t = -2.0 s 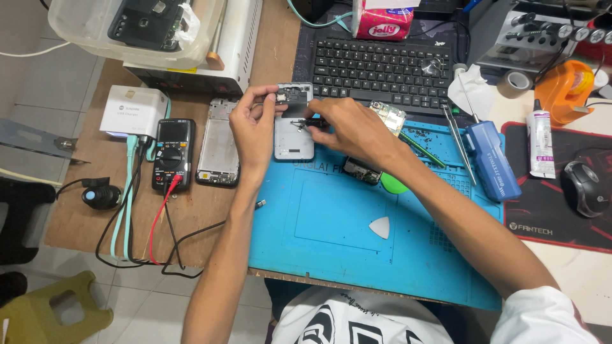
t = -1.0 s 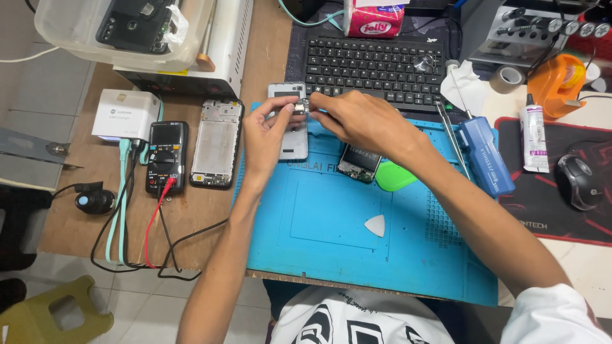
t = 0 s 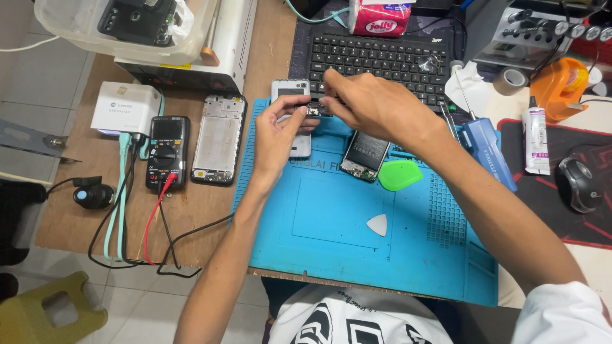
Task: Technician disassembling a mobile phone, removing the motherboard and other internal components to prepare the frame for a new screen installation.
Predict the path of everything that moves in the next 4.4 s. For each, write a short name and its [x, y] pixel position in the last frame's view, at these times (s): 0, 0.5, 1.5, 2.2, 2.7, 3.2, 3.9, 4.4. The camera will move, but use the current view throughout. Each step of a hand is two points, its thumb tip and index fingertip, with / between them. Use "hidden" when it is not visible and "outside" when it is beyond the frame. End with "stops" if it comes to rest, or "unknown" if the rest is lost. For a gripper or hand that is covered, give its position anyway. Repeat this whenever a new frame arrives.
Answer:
black precision screwdriver: hidden [329, 103] [337, 115] [330, 123] [320, 134] [335, 122] [451, 116] [466, 109]
small black speaker module: [315, 111] [313, 111] [303, 144] [295, 144] [289, 150] stops
phone chassis with green motherboard: [369, 147] [369, 147] [369, 147] [369, 147] [369, 147] [369, 147] [424, 138] [445, 136]
black phone battery: [367, 151] [367, 151] [367, 151] [367, 151] [367, 151] [367, 151] [367, 151] [384, 148]
left hand: [305, 109]/[311, 95] [308, 111]/[311, 95] [315, 123]/[310, 104] [307, 119]/[302, 99] [292, 104]/[293, 94] [295, 104]/[297, 95] [368, 119]/[369, 110] [403, 132]/[386, 84]
right hand: [333, 99]/[331, 95] [323, 108]/[327, 98] [314, 121]/[310, 107] [308, 135]/[302, 124] [306, 144]/[304, 143] [335, 140]/[325, 130] [441, 118]/[449, 108] [450, 115]/[453, 94]

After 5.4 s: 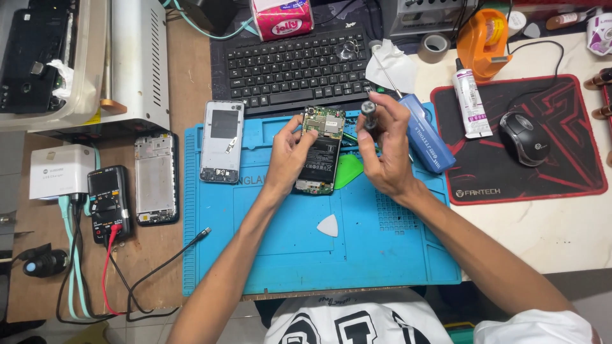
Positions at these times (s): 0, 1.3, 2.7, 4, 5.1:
black precision screwdriver: [369, 118] [384, 108] [374, 110] [366, 108] [333, 115]
phone chassis with green motherboard: [319, 150] [315, 142] [331, 152] [330, 153] [327, 165]
black phone battery: [318, 160] [319, 151] [332, 161] [332, 163] [331, 173]
left hand: [317, 131]/[323, 122] [322, 129]/[312, 110] [336, 140]/[331, 114] [340, 142]/[324, 116] [330, 152]/[311, 126]
right hand: [363, 128]/[374, 95] [370, 114]/[402, 86] [360, 119]/[388, 97] [361, 121]/[388, 92] [329, 130]/[339, 103]

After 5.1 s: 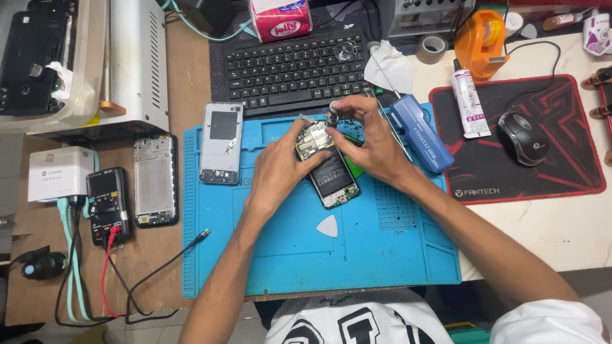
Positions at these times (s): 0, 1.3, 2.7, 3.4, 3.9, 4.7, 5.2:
black precision screwdriver: [333, 116] [336, 112] [333, 119] [336, 117] [333, 119] [334, 120] [279, 122]
black phone battery: [331, 174] [328, 174] [328, 176] [329, 176] [326, 175] [327, 178] [310, 187]
left hand: [330, 153]/[311, 127] [323, 148]/[326, 135] [323, 146]/[324, 136] [322, 145]/[326, 135] [323, 145]/[326, 135] [323, 143]/[327, 136] [275, 156]/[275, 151]
right hand: [329, 131]/[339, 104] [335, 129]/[344, 98] [329, 131]/[341, 109] [332, 131]/[342, 107] [332, 133]/[341, 109] [330, 136]/[345, 108] [276, 138]/[277, 119]

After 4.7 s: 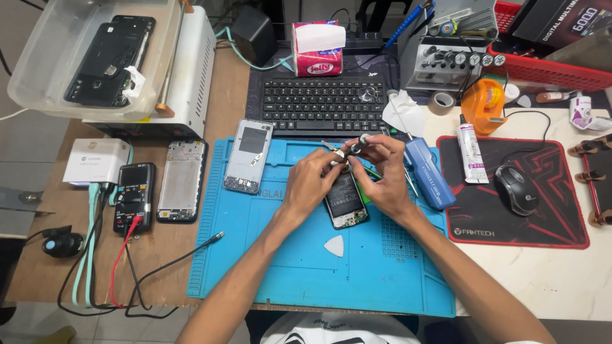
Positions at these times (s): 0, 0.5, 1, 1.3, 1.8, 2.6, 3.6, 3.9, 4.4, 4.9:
black precision screwdriver: [357, 147] [310, 142] [244, 140] [245, 142] [255, 138] [260, 136] [372, 169] [374, 173] [408, 132] [359, 169]
phone chassis with green motherboard: [342, 191] [335, 192] [335, 192] [335, 192] [335, 192] [335, 192] [344, 190] [350, 189] [366, 143] [327, 133]
black phone battery: [344, 197] [329, 202] [329, 202] [329, 202] [329, 202] [329, 202] [346, 197] [353, 196] [367, 151] [331, 140]
left hand: [342, 167]/[345, 162] [298, 172]/[299, 168] [233, 177]/[234, 179] [237, 180]/[238, 180] [233, 186]/[236, 182] [235, 191]/[239, 188] [331, 190]/[318, 159] [342, 187]/[332, 157] [370, 134]/[368, 114] [324, 130]/[320, 110]
right hand: [351, 161]/[368, 138] [305, 156]/[308, 139] [236, 156]/[237, 137] [237, 155]/[238, 136] [248, 147]/[250, 128] [254, 146]/[256, 126] [361, 174]/[364, 177] [355, 173]/[362, 183] [390, 129]/[385, 142] [362, 171]/[356, 160]

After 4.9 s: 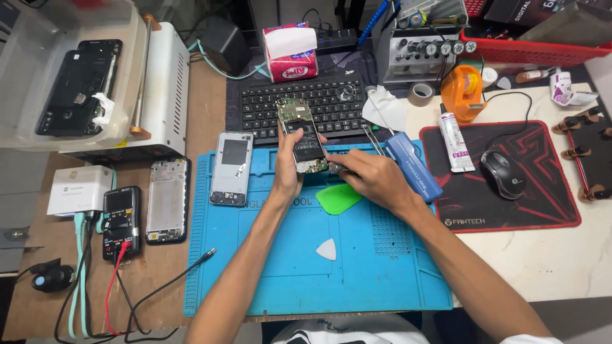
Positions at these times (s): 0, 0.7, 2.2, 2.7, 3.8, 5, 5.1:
black precision screwdriver: [338, 168] [335, 178] [375, 145] [372, 156] [348, 173] [339, 184] [344, 177]
phone chassis with green motherboard: [302, 136] [302, 139] [346, 152] [350, 151] [325, 147] stops
black phone battery: [305, 142] [307, 146] [344, 160] [347, 160] [327, 154] [331, 153] [334, 151]
left hand: [300, 133]/[295, 112] [298, 135]/[297, 120] [348, 163]/[355, 135] [352, 166]/[357, 135] [319, 146]/[324, 126] [310, 141]/[302, 130] [311, 140]/[301, 131]
right hand: [342, 170]/[334, 159] [332, 170]/[331, 165] [350, 146]/[349, 141] [355, 149]/[351, 144] [335, 174]/[331, 158] [331, 181]/[338, 173] [340, 172]/[342, 163]

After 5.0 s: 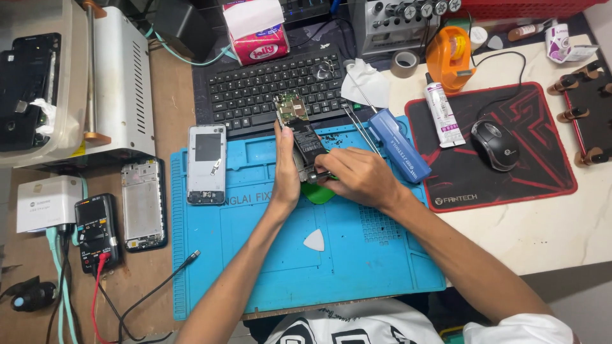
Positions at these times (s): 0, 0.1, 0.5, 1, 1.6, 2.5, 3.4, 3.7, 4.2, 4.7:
black precision screwdriver: [321, 177] [326, 169] [339, 159] [342, 172] [310, 116] [220, 142] [304, 114] [348, 116] [397, 259] hidden
phone chassis with green motherboard: [301, 138] [299, 139] [304, 141] [302, 139] [217, 126] [135, 166] [240, 132] [298, 118] [296, 129] [302, 131]
black phone battery: [309, 145] [311, 143] [344, 180] [349, 177] [292, 147] [207, 176] stops
left hand: [285, 134]/[279, 120] [285, 134]/[276, 122] [301, 136]/[281, 123] [295, 135]/[276, 118] [207, 119]/[212, 102] [113, 165]/[110, 145] [230, 126]/[219, 104] [297, 115]/[289, 89] [293, 126]/[281, 103] [305, 133]/[273, 106]
right hand: [313, 173]/[319, 165] [322, 163]/[322, 155] [323, 147]/[316, 141] [344, 192]/[342, 162] [290, 132]/[290, 127] [211, 158]/[206, 152] [304, 119]/[294, 121] [350, 128]/[339, 114] outside/[370, 333] [491, 340]/outside

